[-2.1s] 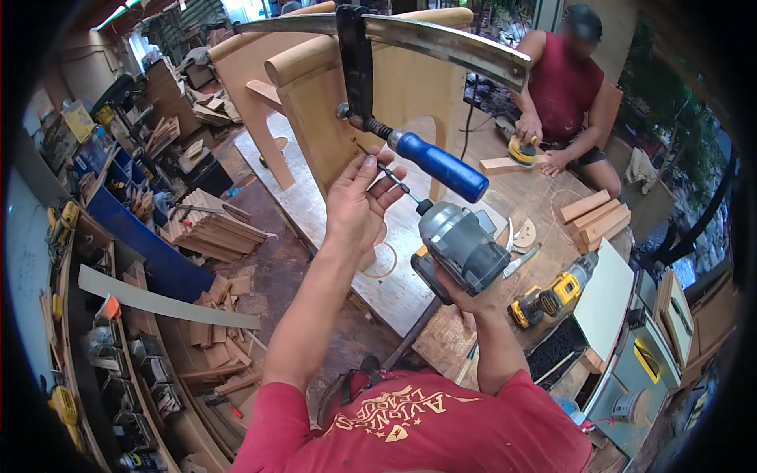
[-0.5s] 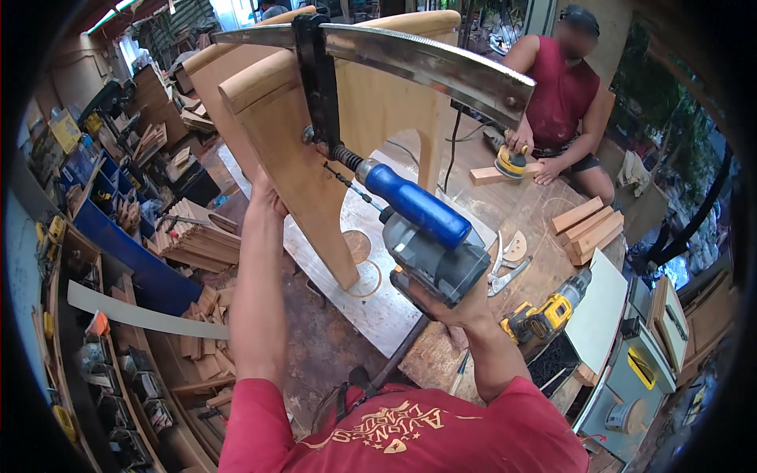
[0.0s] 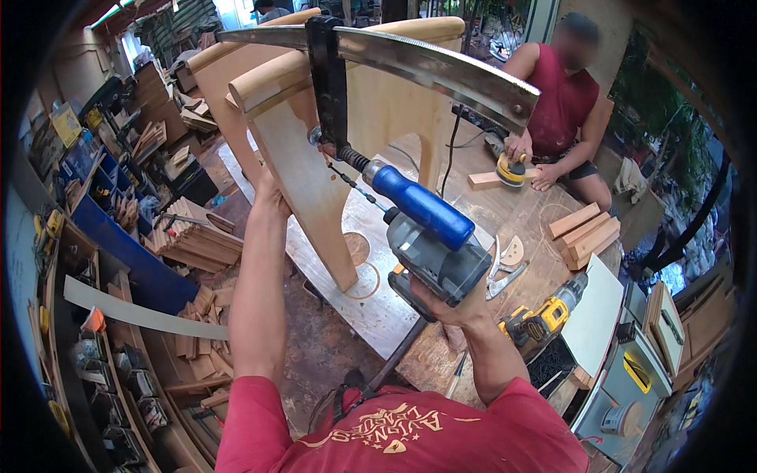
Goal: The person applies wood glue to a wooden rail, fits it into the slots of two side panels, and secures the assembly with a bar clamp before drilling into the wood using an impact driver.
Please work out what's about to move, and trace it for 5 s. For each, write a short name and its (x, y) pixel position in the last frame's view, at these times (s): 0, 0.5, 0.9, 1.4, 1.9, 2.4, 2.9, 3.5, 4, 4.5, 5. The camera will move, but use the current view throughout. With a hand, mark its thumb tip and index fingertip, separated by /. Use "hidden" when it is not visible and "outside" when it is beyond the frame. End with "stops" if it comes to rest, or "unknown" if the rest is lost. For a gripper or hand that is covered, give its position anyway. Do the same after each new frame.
grey cordless impact driver: (435, 260) (432, 249) (437, 252) (459, 249) (533, 274) (491, 269) (455, 243) (443, 241) (441, 236) (440, 244) (457, 257)
black screw: (332, 168) (331, 167) (331, 167) (356, 165) (354, 166) (352, 168) (349, 169) (341, 168) (343, 168) (346, 177) (379, 180)
left hand: (293, 144)/(307, 145) (294, 145)/(307, 144) (294, 139)/(309, 142) (291, 154)/(312, 144) (333, 172)/(351, 152) (293, 211)/(312, 152) (330, 214)/(332, 177) (329, 213)/(332, 180) (328, 217)/(333, 182) (257, 134)/(296, 128) (289, 116)/(304, 111)
right hand: (411, 280)/(417, 250) (409, 269)/(419, 233) (418, 272)/(420, 234) (432, 263)/(439, 219) (500, 294)/(508, 251) (456, 292)/(472, 243) (428, 244)/(429, 205) (426, 260)/(420, 213) (422, 257)/(413, 212) (420, 259)/(416, 213) (436, 264)/(437, 227)

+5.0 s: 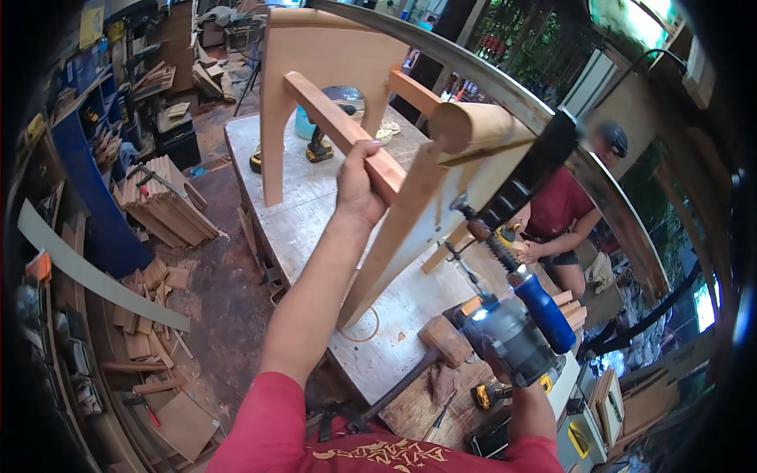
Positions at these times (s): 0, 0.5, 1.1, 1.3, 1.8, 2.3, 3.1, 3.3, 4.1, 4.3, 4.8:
grey cordless impact driver: (509, 339) (508, 360) (493, 360) (501, 344) (497, 325) (534, 340) (524, 337) (507, 337) (496, 334) (497, 340) (499, 323)
wooden rail: (345, 132) (343, 134) (340, 134) (341, 126) (341, 121) (351, 139) (359, 144) (345, 132) (337, 125) (336, 120) (334, 119)
black screw: (450, 247) (463, 271) (439, 259) (441, 243) (427, 226) (512, 291) (492, 288) (439, 245) (428, 245) (423, 252) (427, 238)
left hand: (375, 138)/(384, 136) (378, 139)/(383, 143) (371, 133)/(382, 137) (375, 136)/(390, 133) (370, 134)/(394, 127) (385, 140)/(398, 151) (378, 138)/(391, 151) (374, 138)/(383, 149) (366, 144)/(378, 152) (366, 141)/(387, 140) (363, 140)/(386, 131)
right hand: (488, 343)/(495, 308) (488, 357)/(494, 331) (457, 358)/(462, 339) (466, 353)/(475, 333) (474, 346)/(477, 321) (501, 349)/(505, 323) (498, 340)/(499, 327) (491, 338)/(493, 323) (478, 328)/(484, 307) (476, 334)/(483, 313) (485, 312)/(489, 297)

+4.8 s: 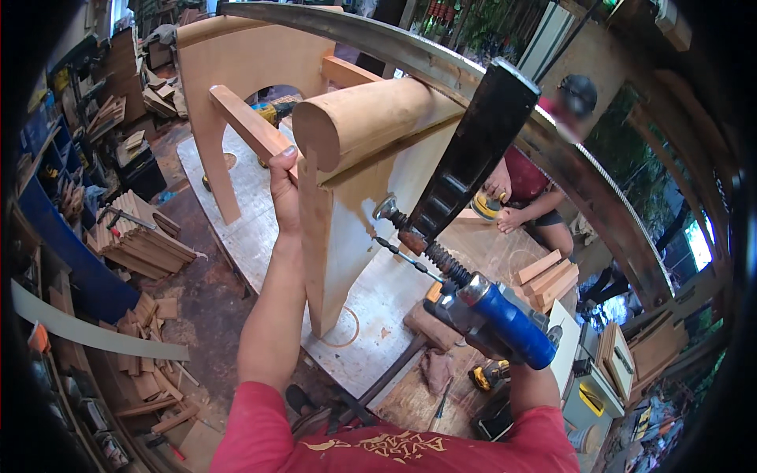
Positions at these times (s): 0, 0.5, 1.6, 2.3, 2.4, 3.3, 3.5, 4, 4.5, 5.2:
grey cordless impact driver: (473, 322) (476, 326) (467, 336) (462, 314) (462, 315) (482, 331) (479, 326) (423, 316) (412, 335) (398, 321)
wooden rail: (255, 130) (259, 131) (247, 123) (264, 138) (262, 137) (271, 144) stops
left hand: (289, 147)/(315, 129) (292, 145)/(323, 128) (273, 146)/(299, 132) (293, 145)/(311, 144) (292, 144)/(309, 146) (287, 150)/(328, 152) (286, 209)/(306, 204) (205, 364)/(201, 356) (192, 310)/(188, 295) (165, 32)/(168, 14)
right hand: (455, 313)/(459, 292) (457, 334)/(455, 299) (447, 328)/(443, 302) (456, 314)/(458, 285) (456, 308)/(456, 281) (469, 323)/(478, 288) (449, 323)/(465, 300) (403, 308)/(410, 310) (405, 318)/(421, 318) (519, 403)/(542, 390)

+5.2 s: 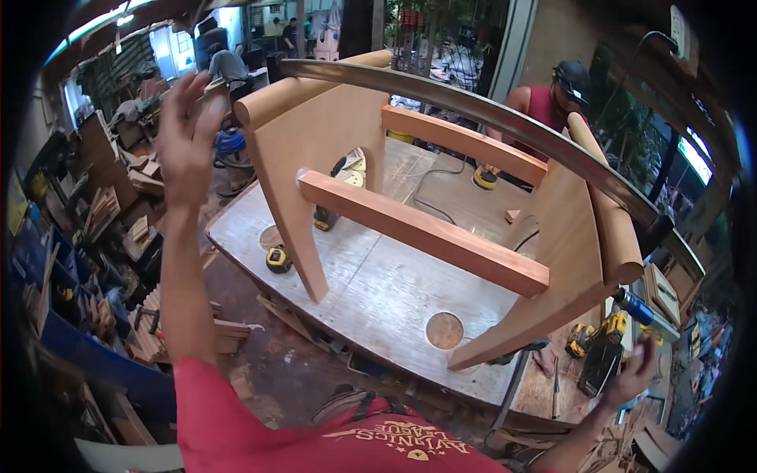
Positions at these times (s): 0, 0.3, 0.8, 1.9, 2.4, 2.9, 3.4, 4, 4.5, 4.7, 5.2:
long bar clamp with blue handle: (497, 118) (479, 109) (420, 183) (441, 331) (432, 334) (429, 333) (444, 337) (449, 333) (443, 331) (443, 331) (413, 323)
left hand: (214, 113)/(201, 86) (289, 56)/(305, 65) (188, 110)/(203, 118) (237, 184)/(255, 178) (250, 190)/(258, 185) (275, 203)/(264, 188) (279, 196)/(262, 179) (281, 199)/(268, 183) (273, 196)/(259, 179) stops
right hand: (632, 346)/(641, 333) (661, 247)/(654, 238) (646, 313)/(659, 272) (512, 359)/(556, 319) (522, 362)/(532, 331) (518, 350)/(502, 332) (530, 354)/(518, 331) (544, 354)/(542, 322) (521, 358)/(516, 337) (515, 362)/(509, 344) (607, 342)/(631, 325)

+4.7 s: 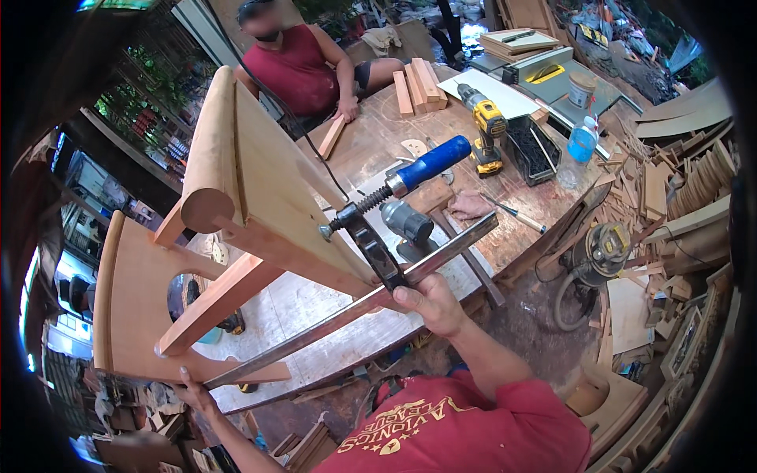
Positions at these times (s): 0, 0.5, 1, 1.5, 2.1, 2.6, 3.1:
long bar clamp with blue handle: (349, 312) (352, 312) (359, 308) (353, 309) (353, 308) (342, 315) (321, 330)
left hand: (180, 366)/(171, 363) (181, 369)/(171, 367) (188, 369)/(176, 374) (189, 366)/(179, 369) (189, 365)/(176, 368) (193, 362)/(186, 361) (193, 369)/(182, 370)
right hand: (396, 289)/(381, 277) (449, 175)/(445, 133) (434, 187)/(413, 164) (438, 181)/(412, 159) (424, 173)/(431, 158) (432, 190)/(424, 175) (446, 181)/(433, 164)

